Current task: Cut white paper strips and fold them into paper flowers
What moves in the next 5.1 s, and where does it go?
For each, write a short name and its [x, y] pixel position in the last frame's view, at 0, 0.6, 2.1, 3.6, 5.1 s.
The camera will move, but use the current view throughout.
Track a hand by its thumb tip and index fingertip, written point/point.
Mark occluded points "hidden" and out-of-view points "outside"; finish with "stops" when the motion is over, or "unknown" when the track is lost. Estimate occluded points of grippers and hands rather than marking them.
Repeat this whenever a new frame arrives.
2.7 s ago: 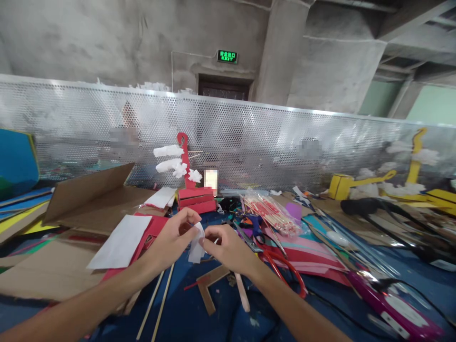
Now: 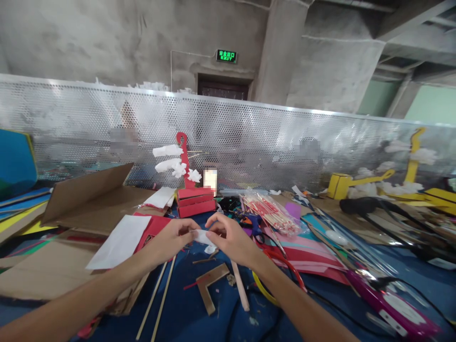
right hand: [210, 235]/[208, 229] [201, 253]/[201, 240] [205, 232]/[202, 231] [209, 226]/[210, 240] [205, 237]/[204, 234]

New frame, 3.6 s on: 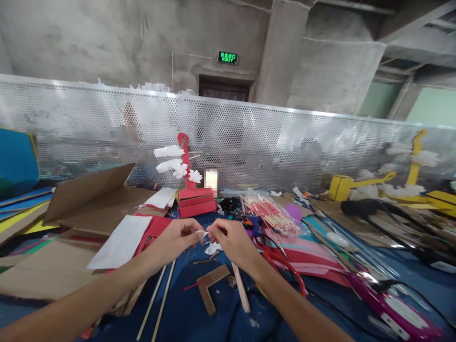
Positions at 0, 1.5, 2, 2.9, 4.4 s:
right hand: [209, 227]/[211, 241] [206, 238]/[205, 235] [207, 234]/[209, 240] [211, 225]/[217, 243] [210, 226]/[214, 233]

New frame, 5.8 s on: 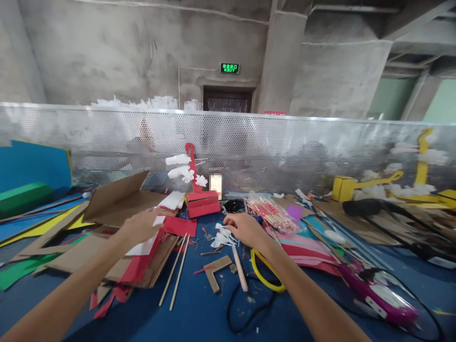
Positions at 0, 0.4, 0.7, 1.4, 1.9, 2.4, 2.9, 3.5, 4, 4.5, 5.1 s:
white paper sheet: [147, 233] [148, 234] [145, 227] [192, 229] [202, 228] [187, 217] [188, 227] [185, 215] [173, 206] [182, 209] [184, 211]
scissors with yellow and red handles: [264, 255] [264, 255] [264, 255] [264, 255] [264, 255] [265, 256] [264, 248] [249, 222] [234, 242] [229, 247] [228, 245]
right hand: [228, 227]/[225, 226] [231, 235]/[229, 233] [229, 227]/[229, 229] [200, 234]/[198, 223] [215, 223]/[213, 213] [263, 268]/[258, 246] [267, 255]/[263, 245] [243, 226]/[241, 214] [230, 253]/[227, 241] [220, 255]/[222, 242] [220, 252]/[222, 245]

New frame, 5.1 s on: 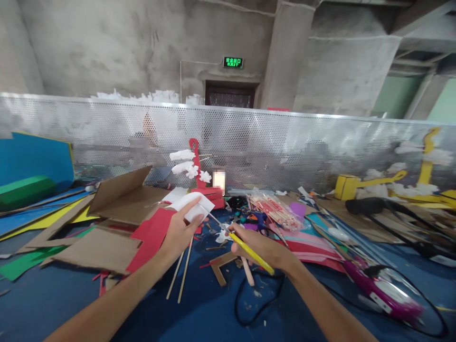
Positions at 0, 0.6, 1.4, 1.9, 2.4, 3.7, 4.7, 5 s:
white paper sheet: [193, 206] [190, 204] [188, 204] [191, 209] [191, 208] [202, 215] stops

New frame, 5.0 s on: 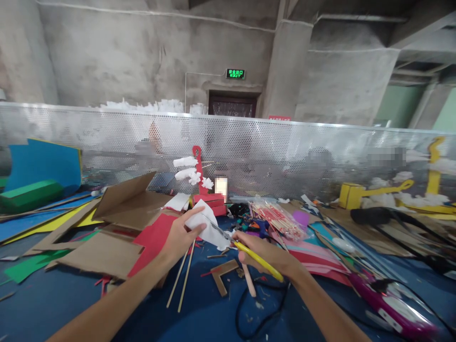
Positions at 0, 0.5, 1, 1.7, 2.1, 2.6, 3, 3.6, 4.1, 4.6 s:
white paper sheet: [205, 225] [205, 226] [209, 228] [213, 242] [213, 239] [180, 248] [181, 270] [173, 252] [168, 248] [167, 235]
long white paper strip: hidden hidden hidden hidden hidden [201, 226] [214, 254] [227, 249] [217, 237] [211, 233]
scissors with yellow and red handles: [242, 247] [241, 246] [244, 246] [243, 249] [244, 248] [277, 254] [282, 272] [288, 267] stops
left hand: [205, 224]/[204, 210] [207, 225]/[203, 207] [200, 218]/[202, 211] [205, 228]/[206, 214] [205, 228]/[205, 211] [189, 224]/[196, 212] [201, 240]/[209, 234] [175, 227]/[195, 217] [192, 223]/[197, 222] [210, 230]/[202, 239]
right hand: [236, 256]/[235, 249] [232, 253]/[234, 251] [234, 253]/[237, 249] [232, 255]/[235, 252] [233, 255]/[237, 253] [269, 257]/[275, 250] [260, 254]/[260, 243] [226, 239]/[229, 241] [218, 227]/[220, 229] [212, 226]/[214, 226]

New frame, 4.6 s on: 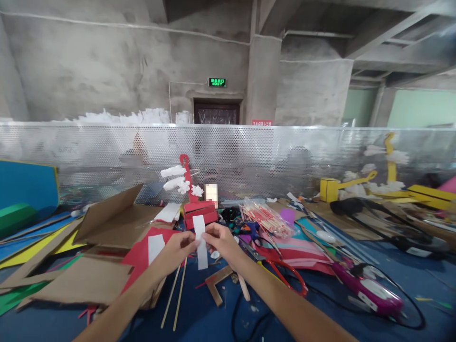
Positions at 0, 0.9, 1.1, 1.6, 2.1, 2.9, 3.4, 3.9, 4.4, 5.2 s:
long white paper strip: [201, 241] [206, 247] [205, 247] [201, 247] [202, 247] [204, 245] [200, 245] [205, 248] [205, 249] [204, 253]
right hand: [202, 235]/[204, 234] [204, 243]/[206, 235] [206, 242]/[210, 235] [202, 245]/[203, 245] [205, 244]/[204, 248] [204, 242]/[203, 243] [203, 243]/[206, 238] [205, 241]/[207, 232] [204, 243]/[206, 239] [203, 244]/[202, 246]

